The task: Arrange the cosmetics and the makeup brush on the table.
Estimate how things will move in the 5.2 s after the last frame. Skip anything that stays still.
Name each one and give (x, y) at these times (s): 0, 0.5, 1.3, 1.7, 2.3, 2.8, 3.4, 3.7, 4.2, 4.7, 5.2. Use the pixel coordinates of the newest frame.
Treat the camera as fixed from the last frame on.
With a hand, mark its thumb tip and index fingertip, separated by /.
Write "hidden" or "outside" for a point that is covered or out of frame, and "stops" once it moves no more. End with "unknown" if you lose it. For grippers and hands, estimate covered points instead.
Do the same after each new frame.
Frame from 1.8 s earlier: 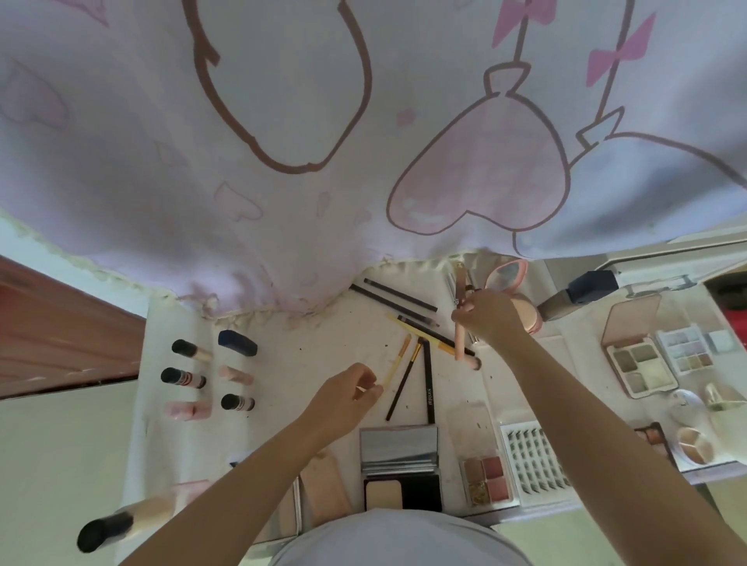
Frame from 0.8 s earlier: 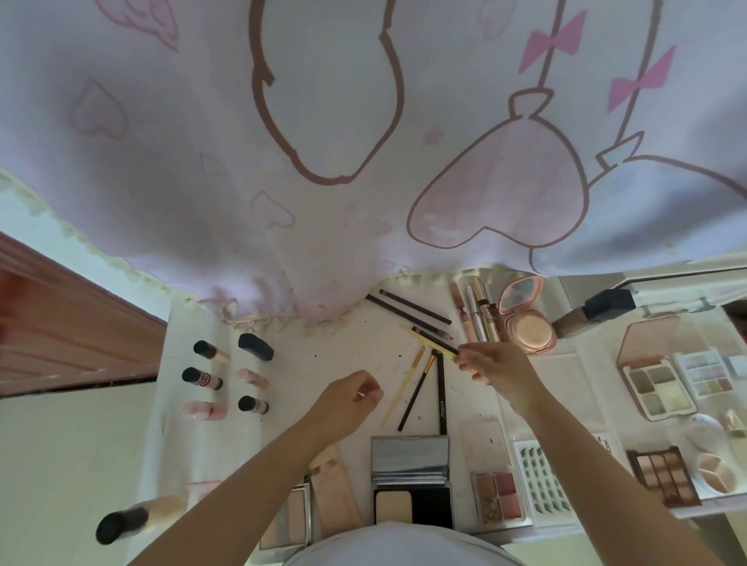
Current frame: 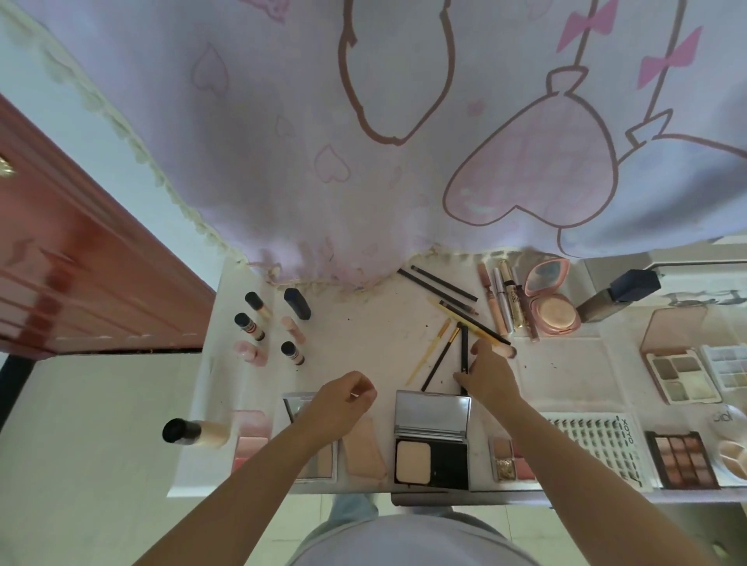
black makeup pen with white lettering: (465, 359) (482, 357) (478, 379) (462, 369) (463, 361) (467, 367) (424, 315) (401, 301) (411, 293) (473, 308) (473, 301)
slim black makeup pencil: (473, 322) (473, 322) (473, 322) (473, 322) (473, 322) (473, 322) (473, 322) (458, 328) (433, 339) (447, 346) (447, 346)
yellow-handled fluffy makeup brush: (476, 331) (476, 331) (476, 331) (476, 331) (476, 331) (476, 331) (476, 331) (462, 341) (439, 355) (438, 363) (438, 363)
left hand: (373, 386)/(374, 387) (380, 391)/(383, 394) (476, 375)/(459, 379) (447, 363)/(438, 377) (423, 355)/(423, 360) (441, 359)/(441, 361) (414, 315)/(405, 322) (390, 302)/(383, 311) (399, 293)/(393, 301) (454, 288)/(460, 293) (428, 294)/(438, 288)
right hand: (453, 375)/(468, 354) (480, 367)/(495, 353) (488, 329)/(496, 329) (471, 336)/(464, 317) (479, 344)/(476, 327) (483, 341)/(471, 329) (487, 325)/(475, 324) (448, 306)/(455, 285) (447, 315)/(449, 336) (478, 360)/(467, 351) (479, 367)/(469, 355)

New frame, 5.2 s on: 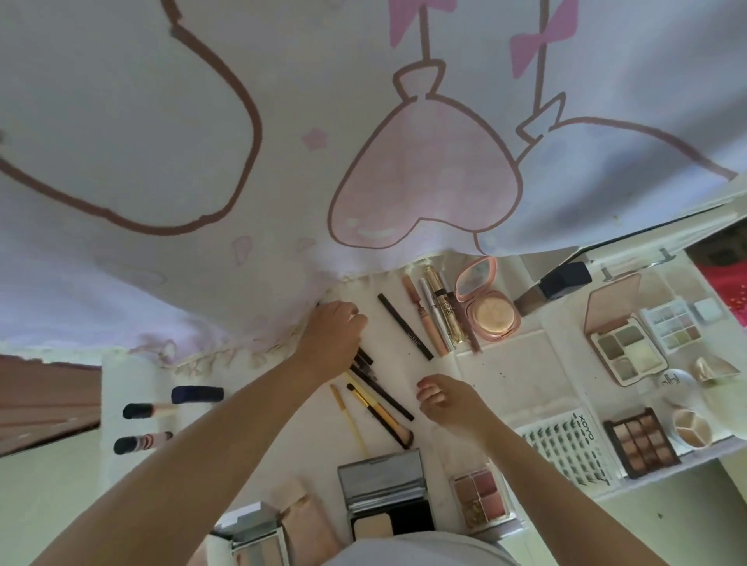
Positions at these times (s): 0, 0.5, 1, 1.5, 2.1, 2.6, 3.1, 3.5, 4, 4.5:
slim black makeup pencil: (382, 392) (376, 389) (396, 421) (397, 421) (336, 367) (358, 373) (380, 378) (370, 373) (401, 344) (403, 325)
slim black makeup pencil: (363, 355) (363, 355) (363, 355) (363, 355) (363, 355) (363, 355) (363, 355) (363, 355) (363, 355) (345, 334)
left hand: (350, 335)/(362, 321) (299, 408)/(306, 383) (352, 411)/(360, 392) (345, 423)/(355, 404) (331, 388)/(309, 376) (345, 398)/(322, 386) (349, 405)/(350, 395) (368, 390)/(367, 406) (405, 348)/(399, 370) (312, 349)/(314, 334)
right hand: (424, 404)/(413, 389) (401, 423)/(403, 407) (437, 434)/(421, 429) (403, 433)/(419, 422) (441, 392)/(455, 390) (403, 389)/(413, 382) (405, 384)/(379, 345) (415, 364)/(409, 337) (435, 383)/(421, 374) (371, 351)/(373, 338)

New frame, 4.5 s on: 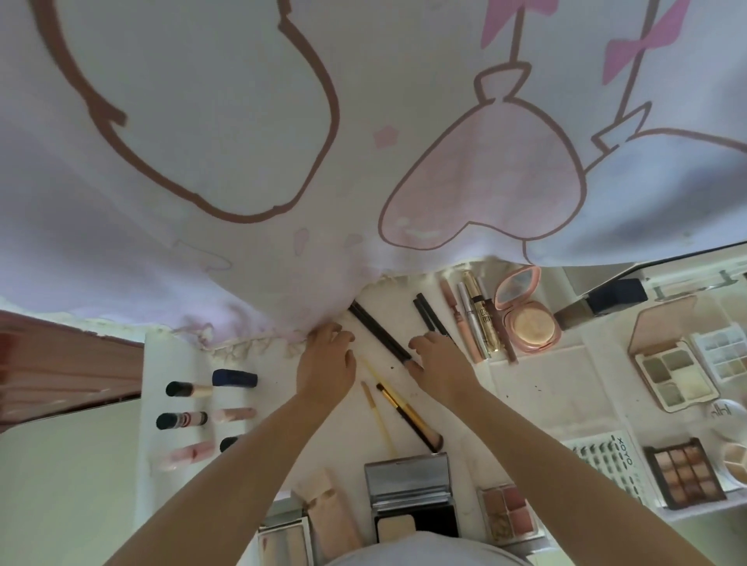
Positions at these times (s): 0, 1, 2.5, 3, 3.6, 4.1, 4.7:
slim black makeup pencil: (384, 333) (405, 378) (428, 390) (419, 392) (416, 417) (412, 358) (425, 355)
left hand: (347, 345)/(349, 330) (382, 339)/(391, 345) (389, 400)/(394, 415) (384, 404)/(390, 415) (411, 443)/(405, 435) (420, 379)/(414, 402) (437, 368)/(432, 393)
right hand: (406, 351)/(407, 339) (433, 393)/(426, 393) (470, 414)/(477, 435) (464, 408)/(471, 431) (431, 405)/(423, 385) (475, 371)/(461, 363) (474, 383)/(462, 377)

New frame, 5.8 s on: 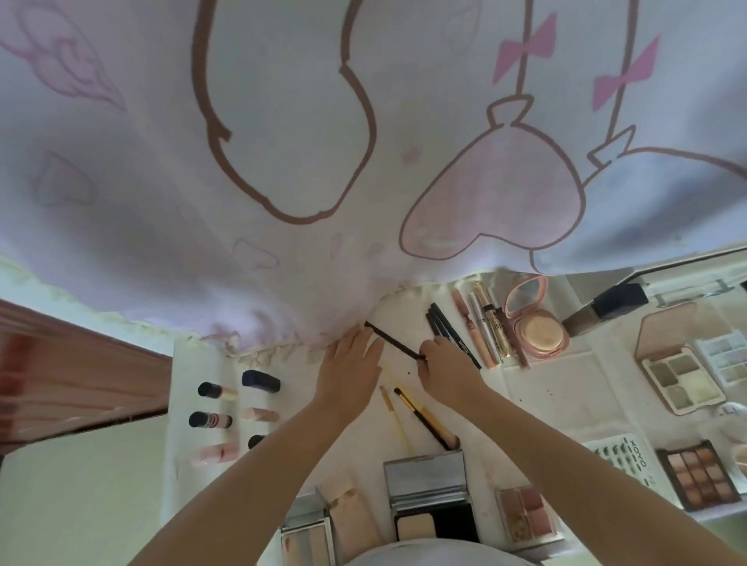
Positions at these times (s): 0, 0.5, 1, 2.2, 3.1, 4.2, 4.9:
black pencil with sharpened tip: (398, 344) (399, 370) (393, 375) (445, 367) (432, 352) stops
yellow-handled fluffy makeup brush: (425, 412) (425, 412) (425, 412) (425, 412) (417, 398) (417, 408) (411, 371)
small black and gold makeup brush: (423, 419) (423, 419) (423, 419) (423, 419) (423, 419) (423, 419) (419, 384)
left hand: (377, 369)/(377, 334) (412, 370)/(393, 384) (421, 361)/(400, 373) (432, 344)/(435, 358) (376, 389)/(381, 383) (366, 387)/(371, 377) (366, 359)/(372, 355)
right hand: (416, 350)/(417, 350) (533, 329)/(515, 318) (477, 323)/(497, 349) (478, 397)/(474, 388) (434, 411)/(434, 415) (418, 408)/(426, 414) (404, 371)/(411, 373)

